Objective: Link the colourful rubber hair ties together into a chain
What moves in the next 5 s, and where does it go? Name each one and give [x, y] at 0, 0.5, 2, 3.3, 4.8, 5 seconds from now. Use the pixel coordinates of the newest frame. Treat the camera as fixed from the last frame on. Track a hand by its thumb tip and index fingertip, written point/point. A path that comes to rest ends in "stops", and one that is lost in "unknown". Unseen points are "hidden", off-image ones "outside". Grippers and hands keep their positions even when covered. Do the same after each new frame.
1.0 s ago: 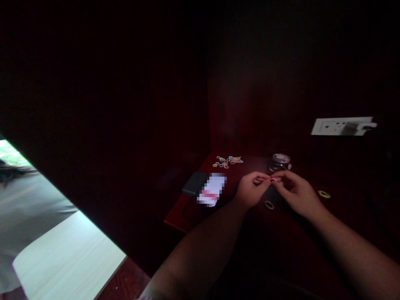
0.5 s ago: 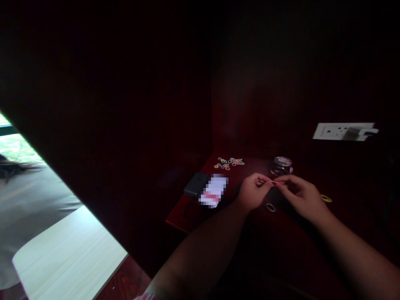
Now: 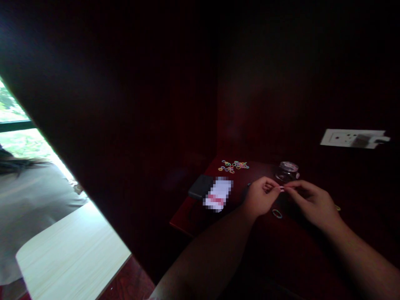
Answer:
pink hair tie: [282, 189] [281, 188] [267, 189] stops
coral pink hair tie: hidden hidden hidden hidden [269, 188] [276, 200]
left hand: [283, 188]/[280, 188] [280, 187]/[278, 185] [262, 187]/[263, 185] [242, 165]/[240, 165] [274, 191]/[269, 187] [279, 205]/[275, 200]
right hand: [287, 189]/[285, 188] [287, 190]/[285, 188] [296, 185]/[293, 190] [281, 209]/[287, 215] [279, 211]/[283, 213] [291, 205]/[286, 210]

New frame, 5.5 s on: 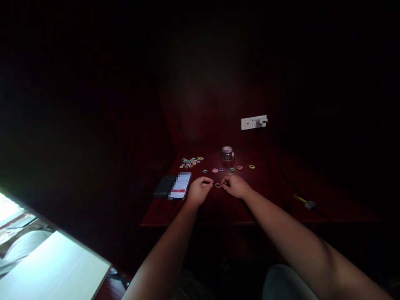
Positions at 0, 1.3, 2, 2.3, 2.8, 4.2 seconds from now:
coral pink hair tie: [212, 182] [230, 183] [230, 184] stops
left hand: [212, 185]/[212, 181] [219, 187]/[224, 186] [221, 186]/[224, 181] [227, 187]/[228, 185] [226, 187]/[226, 187] [226, 188]/[227, 188]
right hand: [223, 185]/[222, 185] [232, 181]/[233, 184] [232, 181]/[233, 184] [231, 184]/[231, 185] stops

